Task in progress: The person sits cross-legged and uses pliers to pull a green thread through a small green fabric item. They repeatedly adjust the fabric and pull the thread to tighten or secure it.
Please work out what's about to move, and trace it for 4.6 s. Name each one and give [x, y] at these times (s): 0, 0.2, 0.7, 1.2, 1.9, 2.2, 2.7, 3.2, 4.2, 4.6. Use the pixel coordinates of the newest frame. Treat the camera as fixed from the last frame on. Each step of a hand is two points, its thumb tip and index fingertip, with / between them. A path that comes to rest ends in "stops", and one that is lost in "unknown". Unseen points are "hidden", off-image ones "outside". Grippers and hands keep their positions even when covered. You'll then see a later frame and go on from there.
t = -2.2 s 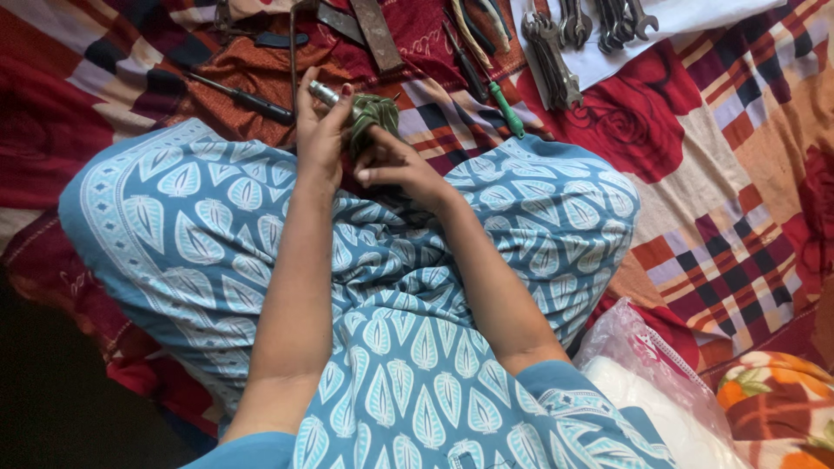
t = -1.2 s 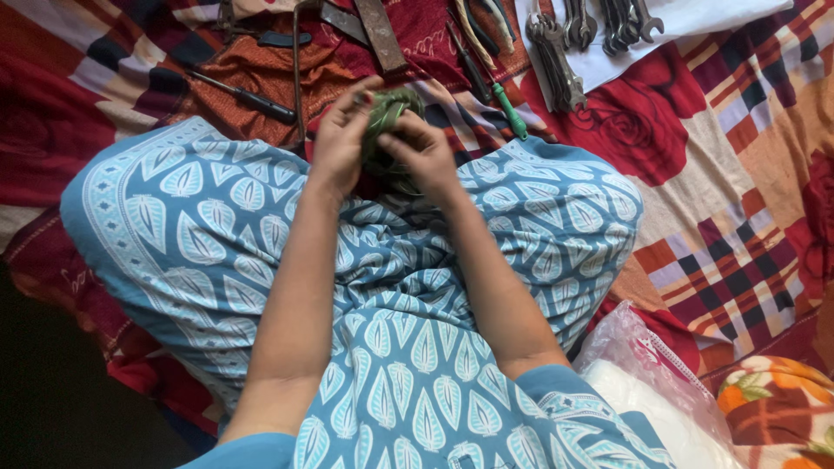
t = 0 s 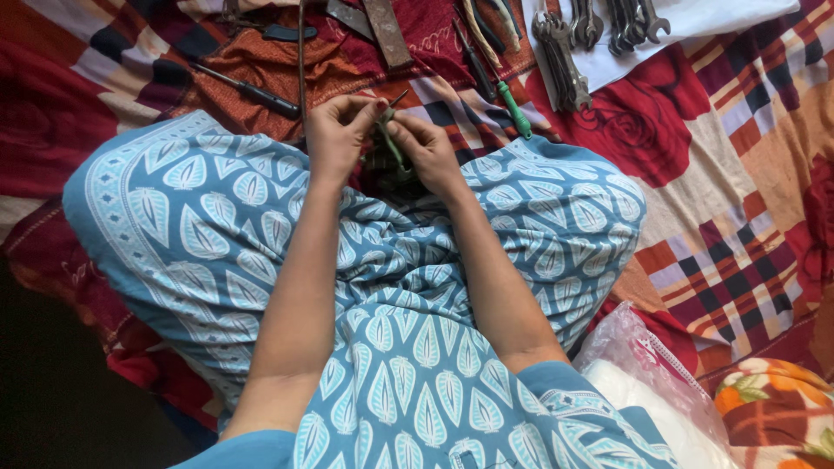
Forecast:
green striped cloth: [387, 154] [382, 163] [386, 162] [411, 154] [409, 146] [418, 147] [381, 131] [401, 151] [402, 150] [432, 114]
silver cylindrical metal tool: [382, 115] [377, 122] [384, 135] [408, 144] [389, 120] [404, 118] [397, 120] [391, 121] [495, 82] [495, 82]
small olive-handled screwdriver: [396, 100] [396, 100] [396, 100] [396, 100] [396, 100] [396, 100] [396, 100] [381, 99] [355, 95] [386, 96]
left hand: [377, 101]/[377, 106] [378, 98]/[366, 113] [385, 100]/[366, 125] [402, 116]/[397, 139] [365, 95]/[371, 132] [395, 104]/[381, 129] [360, 90]/[361, 130] [372, 100]/[368, 140] [360, 109]/[346, 97] [384, 113]/[377, 98]
right hand: [391, 130]/[382, 119] [376, 143]/[379, 116] [400, 119]/[386, 144] [434, 106]/[422, 133] [419, 107]/[417, 99] [423, 112]/[442, 107] [396, 153]/[380, 107] [404, 135]/[414, 97] [396, 138]/[419, 132] [477, 96]/[469, 82]

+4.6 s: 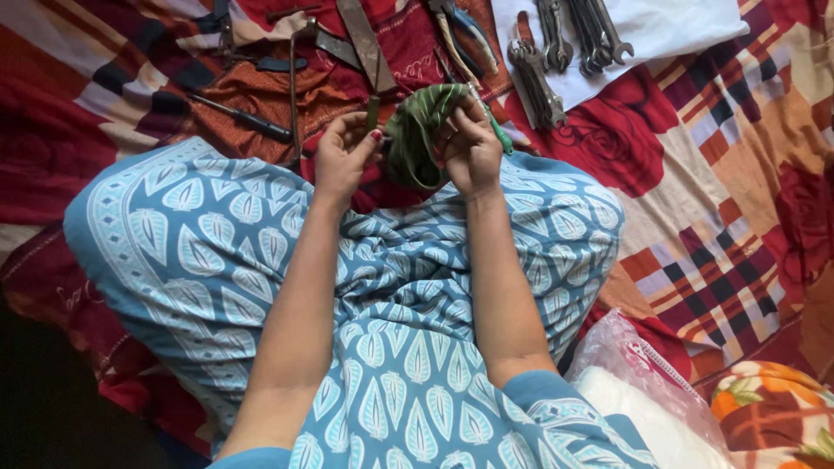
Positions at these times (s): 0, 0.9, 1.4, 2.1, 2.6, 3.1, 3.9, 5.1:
green striped cloth: [420, 130] [429, 115] [441, 116] [412, 117] [377, 153] [370, 161] [367, 156] [447, 132]
small olive-handled screwdriver: [373, 111] [411, 151] [409, 156] hidden hidden [339, 127] [336, 131] [297, 132]
left hand: [374, 130]/[369, 117] [409, 162]/[416, 146] [411, 168]/[413, 153] [402, 154]/[395, 143] [344, 114]/[350, 111] [323, 106]/[323, 114] [319, 107]/[321, 118] [313, 118]/[302, 111]
right hand: [462, 113]/[454, 100] [450, 115]/[446, 106] [462, 108]/[460, 93] [420, 130]/[411, 127] [389, 159]/[377, 161] [380, 166]/[373, 161] [377, 155]/[379, 168] [502, 113]/[510, 97]

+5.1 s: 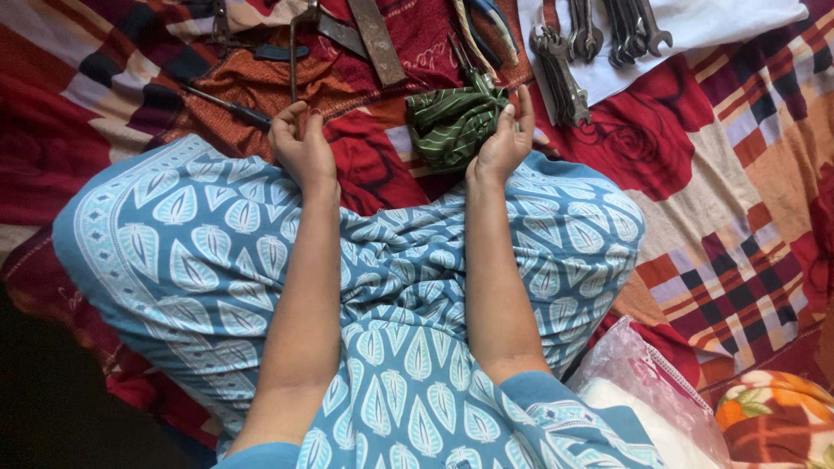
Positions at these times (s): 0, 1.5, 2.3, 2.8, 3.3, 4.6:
green striped cloth: [453, 125] [364, 164] [364, 162] [363, 166] [364, 167] [384, 155]
small olive-handled screwdriver: [298, 126] [457, 65] [457, 96] stops
rusty blue-handled pliers: [232, 46] [232, 46] [232, 46] [232, 46] [235, 54] [236, 27]
left hand: [315, 112]/[303, 104] [465, 101]/[467, 89] [325, 119]/[313, 101] [290, 84]/[276, 62] [287, 59]/[275, 78] [239, 29]/[241, 15]
right hand: [511, 106]/[520, 89] [372, 209]/[358, 201] [376, 200]/[354, 194] [377, 202]/[354, 196] [377, 202]/[356, 197] [405, 145]/[404, 126]

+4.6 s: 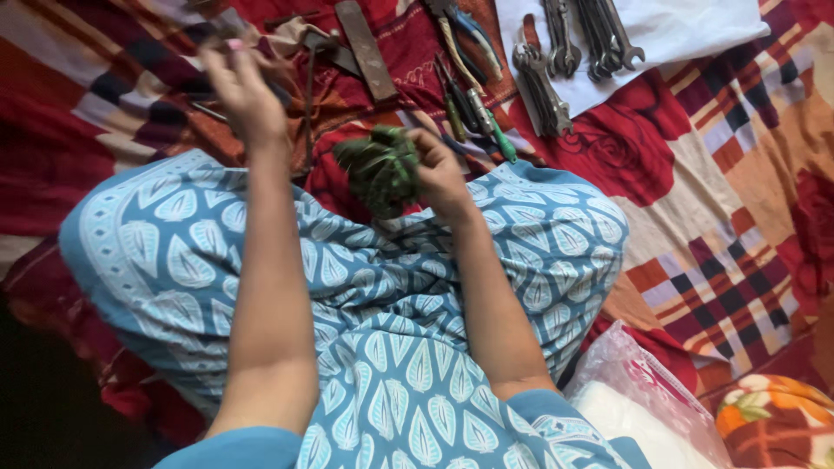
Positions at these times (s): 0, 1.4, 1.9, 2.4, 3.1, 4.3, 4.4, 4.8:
green striped cloth: [380, 169] [395, 141] [419, 141] [414, 146] [417, 148] stops
rusty blue-handled pliers: [235, 46] hidden [373, 146] [374, 150] [385, 150] [450, 181] [457, 184] [445, 177]
left hand: [238, 48]/[240, 34] [345, 129]/[365, 145] [382, 146]/[385, 167] [382, 148]/[386, 171] [386, 152]/[389, 164] [412, 185]/[376, 129] [415, 194]/[386, 136] [391, 165]/[367, 138]
right hand: [401, 160]/[400, 141] [376, 186]/[369, 168] [421, 154]/[418, 139] [420, 150]/[414, 141] [426, 137]/[421, 116] [436, 139]/[424, 116] [442, 137]/[420, 117] [447, 130]/[429, 114]

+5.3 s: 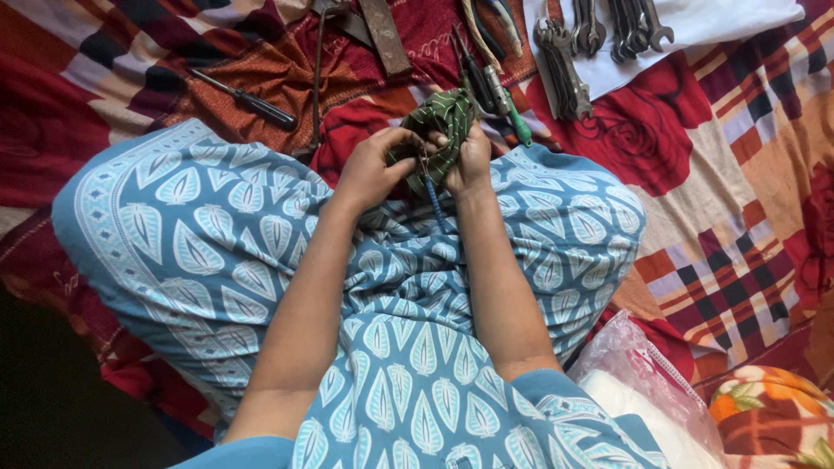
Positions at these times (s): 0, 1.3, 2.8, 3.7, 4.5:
green striped cloth: [440, 130] [409, 122] [401, 152] [391, 138] [375, 126]
rusty blue-handled pliers: [425, 163] [383, 88] [378, 94] [373, 98] [347, 94]
left hand: [415, 165]/[418, 141] [380, 122]/[384, 90] [352, 106]/[374, 99] [349, 106]/[372, 102] [324, 101]/[346, 101]
right hand: [462, 107]/[437, 94] [417, 154]/[391, 114] [401, 158]/[389, 109] [393, 164]/[378, 120] [394, 160]/[366, 117]

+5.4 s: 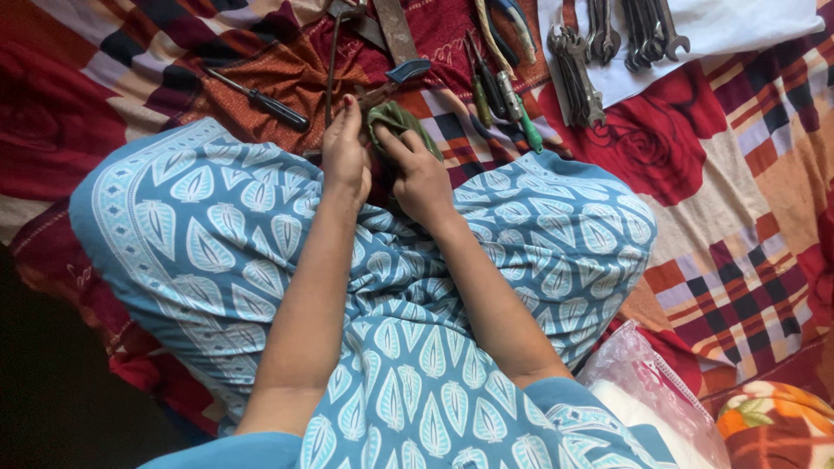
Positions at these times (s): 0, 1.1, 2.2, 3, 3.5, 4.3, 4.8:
green striped cloth: [395, 130] [394, 138] [394, 177] [414, 144] [415, 132] [398, 146] [395, 132]
rusty blue-handled pliers: [373, 95] [327, 105] [356, 122] [343, 102] [366, 102] [336, 103] [335, 100]
left hand: [346, 100]/[371, 100] [297, 109]/[326, 95] [363, 117]/[364, 77] [321, 94]/[381, 105] [349, 98]/[396, 93] [291, 92]/[365, 97] [287, 89]/[348, 121]
right hand: [404, 168]/[378, 124] [394, 175]/[364, 154] [382, 183]/[377, 176] [406, 153]/[400, 129] [408, 160]/[400, 127] [383, 160]/[386, 127] [384, 162]/[374, 132]

